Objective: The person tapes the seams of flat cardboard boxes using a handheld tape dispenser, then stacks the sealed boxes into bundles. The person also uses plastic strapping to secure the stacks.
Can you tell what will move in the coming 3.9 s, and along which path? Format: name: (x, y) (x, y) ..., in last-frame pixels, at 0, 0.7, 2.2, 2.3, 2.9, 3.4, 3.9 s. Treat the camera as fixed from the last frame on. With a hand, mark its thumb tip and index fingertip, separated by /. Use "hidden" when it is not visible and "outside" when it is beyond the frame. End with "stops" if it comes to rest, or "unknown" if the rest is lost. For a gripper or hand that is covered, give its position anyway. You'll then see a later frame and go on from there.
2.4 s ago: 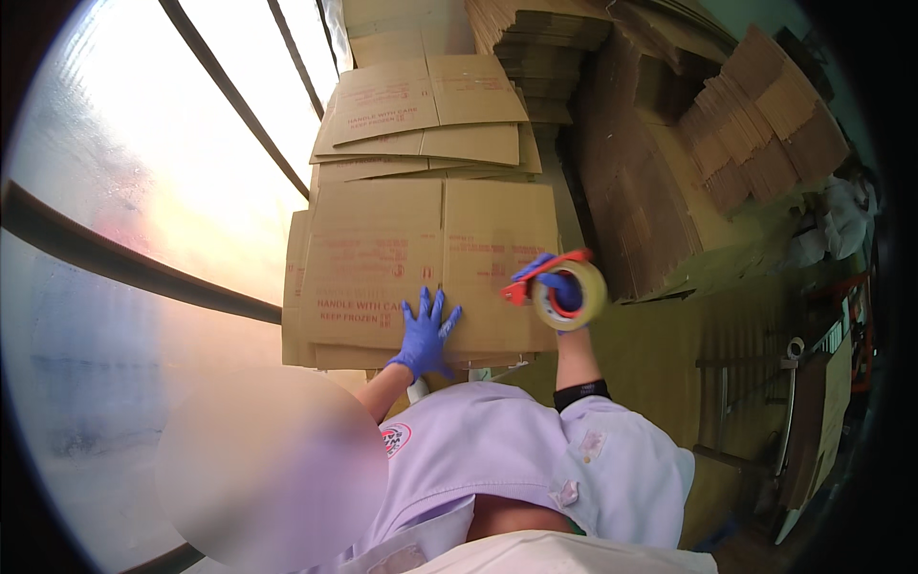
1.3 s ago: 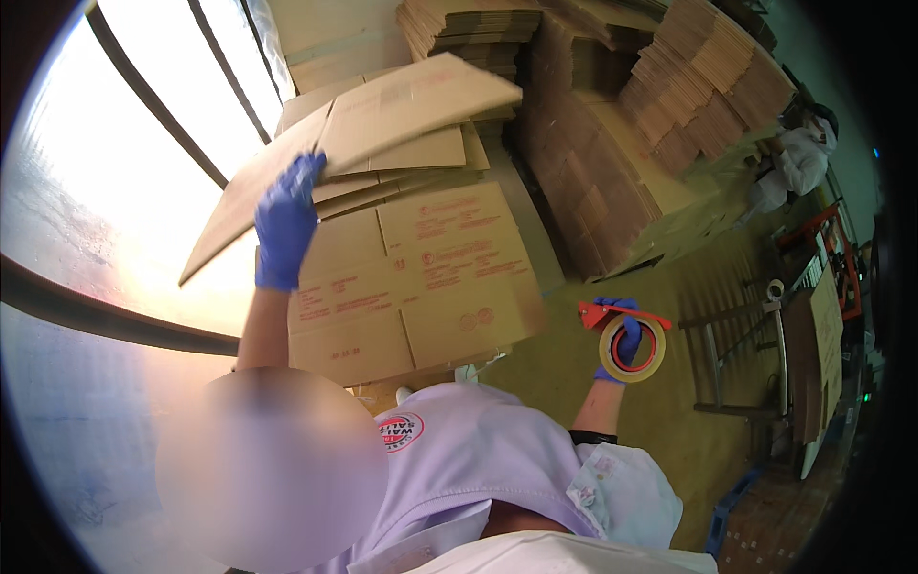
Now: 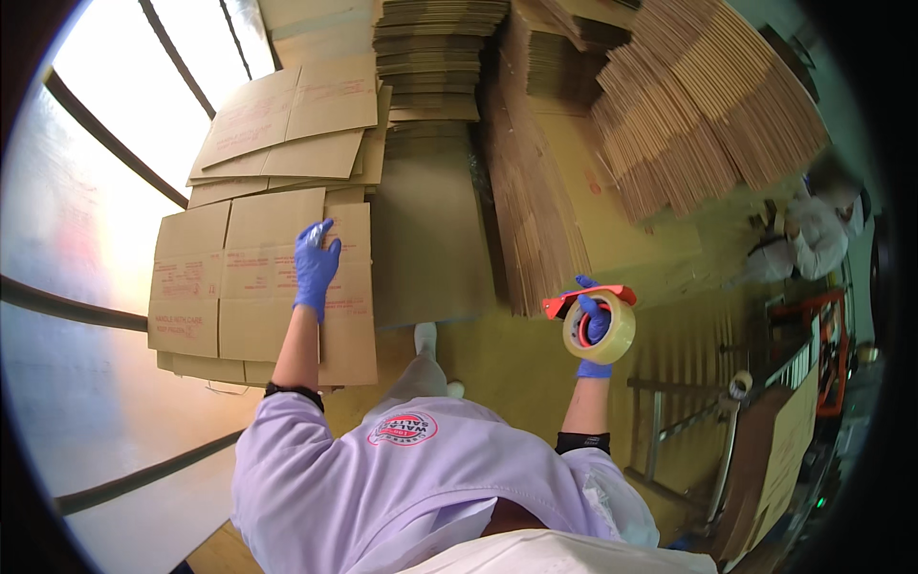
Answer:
red tape dispenser with tape roll: (597, 321) (632, 275) (617, 264) (602, 267) (568, 383) (494, 419) (384, 397)
flat cardboard box with red print: (237, 276) (237, 276) (237, 276) (239, 283) (254, 328) (185, 158) (256, 131)
left hand: (336, 243)/(330, 222) (325, 110)/(328, 86) (311, 193)/(286, 161) (276, 276)/(240, 224) (277, 410)/(277, 373) (128, 213)/(141, 186) (202, 355)/(198, 287)
right hand: (586, 298)/(591, 283) (619, 260)/(619, 260) (612, 245)/(626, 244) (599, 254)/(610, 254) (567, 366)/(577, 361) (503, 399)/(509, 389) (378, 365)/(389, 364)

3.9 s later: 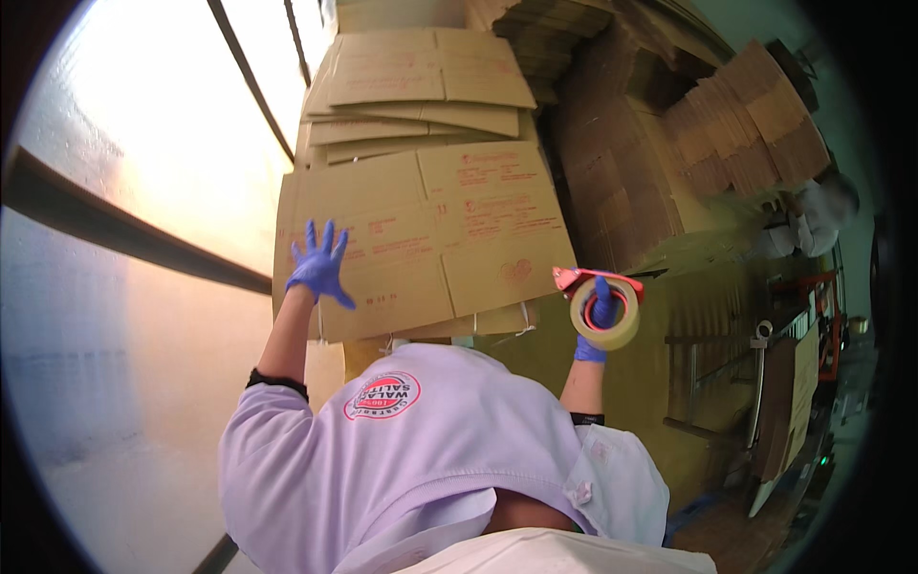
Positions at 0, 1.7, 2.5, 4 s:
red tape dispenser with tape roll: (602, 307) (681, 347) (492, 192) (580, 209)
flat cardboard box with red print: (430, 241) (445, 184) (402, 220) (428, 118)
left hand: (359, 306)/(352, 227) (280, 231)/(291, 205) (450, 298)/(428, 238) (271, 167)/(254, 157)
right hand: (600, 280)/(602, 280) (684, 319)/(677, 286) (485, 167)/(487, 159) (551, 196)/(564, 186)

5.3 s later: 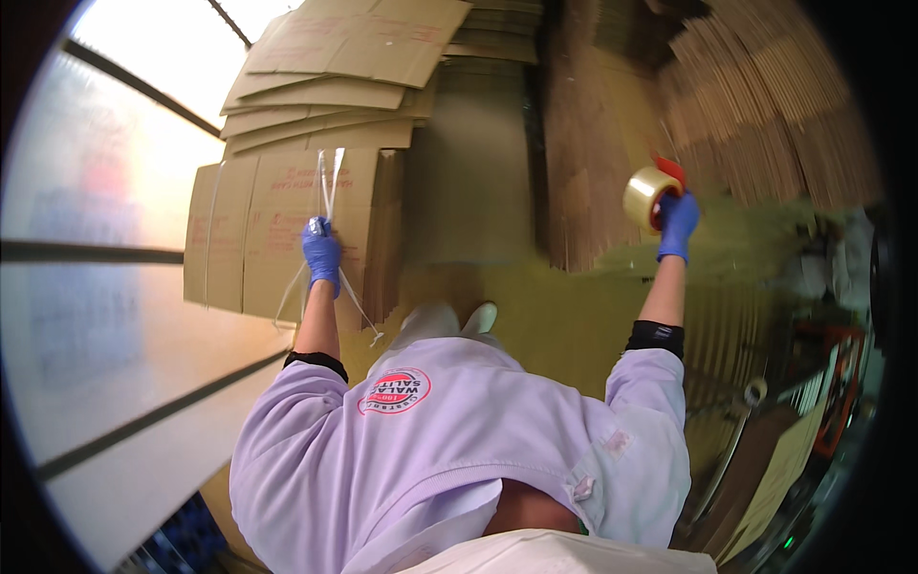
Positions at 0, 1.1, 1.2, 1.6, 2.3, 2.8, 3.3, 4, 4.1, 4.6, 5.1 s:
red tape dispenser with tape roll: (653, 197) (677, 140) (677, 140) (677, 140) (677, 140) (677, 140) (677, 140) (677, 140) (677, 140) hidden hidden
white plastic straps: (324, 215) hidden hidden hidden hidden hidden hidden outside outside (730, 7) hidden
left hand: (327, 227)/(328, 219) outside outside outside outside outside/(517, 2) (480, 7)/(493, 21) (398, 69)/(400, 69) (374, 80)/(376, 82) (367, 72)/(368, 78) (368, 49)/(359, 61)
right hand: (661, 190)/(670, 192) outside outside outside outside outside (492, 18)/(483, 9) (607, 10)/(599, 7) outside (718, 41)/(731, 42) (618, 69)/(622, 71)

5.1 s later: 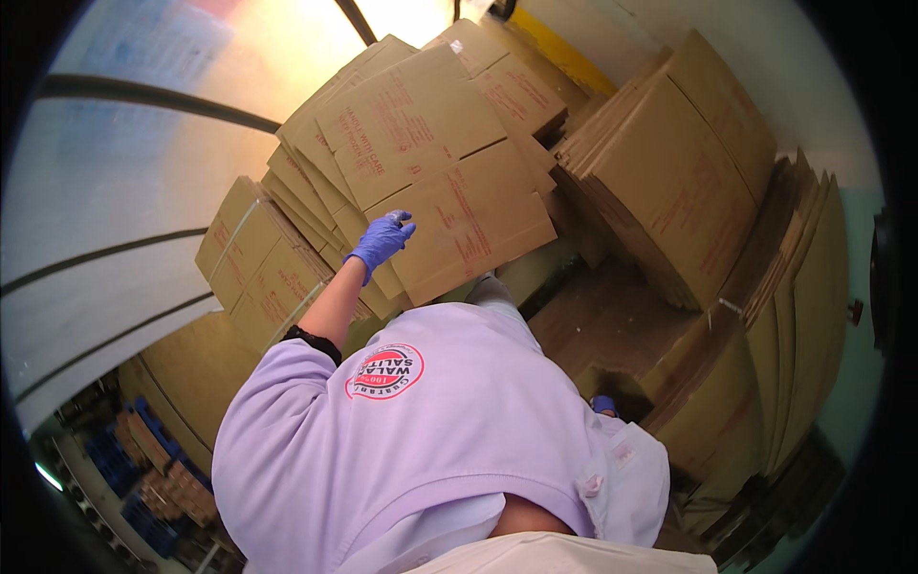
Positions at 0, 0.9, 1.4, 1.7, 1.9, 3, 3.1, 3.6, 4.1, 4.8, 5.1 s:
stack of flat cardboard boxes: hidden (417, 180) (386, 206) (393, 198) (400, 199) (376, 186) (343, 161) (338, 148) (345, 151) (523, 1) (507, 24)
left hand: (413, 225)/(407, 214) (339, 246)/(321, 256) (332, 257)/(326, 268) (349, 242)/(334, 258) (359, 241)/(333, 255) (336, 231)/(339, 231) (320, 235)/(317, 232) (293, 257)/(262, 231) (295, 238)/(289, 226) (455, 14)/(457, 18) (444, 34)/(451, 46)
right hand: (613, 367)/(619, 365) (496, 109)/(515, 94) (431, 176)/(449, 145) (516, 76)/(516, 82) (517, 87)/(517, 97) (458, 125)/(458, 118) (450, 118)/(446, 105) (473, 101)/(468, 90) (450, 136)/(451, 115) outside outside

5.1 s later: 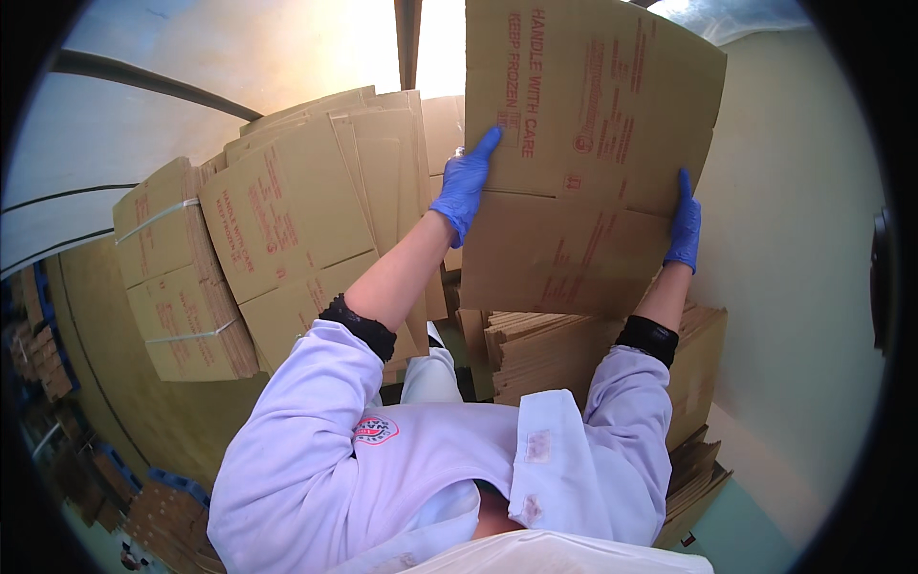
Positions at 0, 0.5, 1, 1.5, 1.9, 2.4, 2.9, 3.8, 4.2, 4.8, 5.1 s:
stack of flat cardboard boxes: (581, 172) (548, 173) (475, 162) (475, 162) (475, 162) (475, 162) (475, 162) (491, 170) (483, 165) (468, 161) (468, 161)
left hand: (497, 130)/(494, 138) (449, 159)/(471, 168) (440, 220)/(442, 206) (261, 297)/(250, 293) (297, 297)/(283, 285) (316, 312)/(298, 291) (324, 308)/(294, 281) (329, 253)/(316, 171) (333, 254)/(317, 174) (345, 244)/(332, 170) (314, 230)/(262, 208)
right hand: (685, 174)/(674, 177) (630, 165)/(629, 173) (465, 220)/(482, 211) (439, 184)/(446, 188) (425, 191)/(440, 186) (419, 208)/(431, 190) (449, 204)/(449, 201) (548, 149)/(575, 157) (531, 144)/(557, 144) (435, 216)/(431, 212) (474, 185)/(467, 191)

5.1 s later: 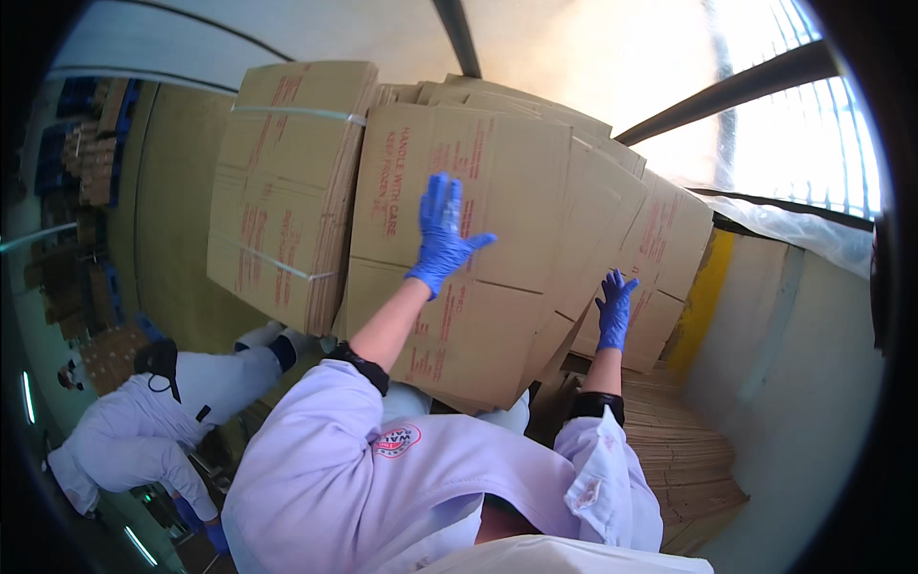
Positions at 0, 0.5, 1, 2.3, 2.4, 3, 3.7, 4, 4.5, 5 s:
stack of flat cardboard boxes: (466, 258) (485, 259) (489, 271) (489, 261) (491, 259) (500, 256) (483, 269) (486, 201) (795, 408) (655, 281)
left hand: (492, 235)/(455, 180) (410, 256)/(373, 231) (408, 247)/(398, 247) (400, 249)/(390, 236) (398, 255)/(396, 244) (375, 290)/(380, 249) (330, 228)/(333, 196) (292, 200)/(317, 162) (796, 309)/(786, 273) (579, 257)/(535, 228)
right hand: (634, 275)/(617, 270) (630, 261)/(612, 259) (618, 272)/(608, 270) (588, 283)/(596, 284) (591, 286)/(595, 286) (616, 343)/(632, 322) (607, 323)/(618, 309) (623, 322)/(645, 283) (824, 482)/(830, 451) (691, 325)/(707, 339)

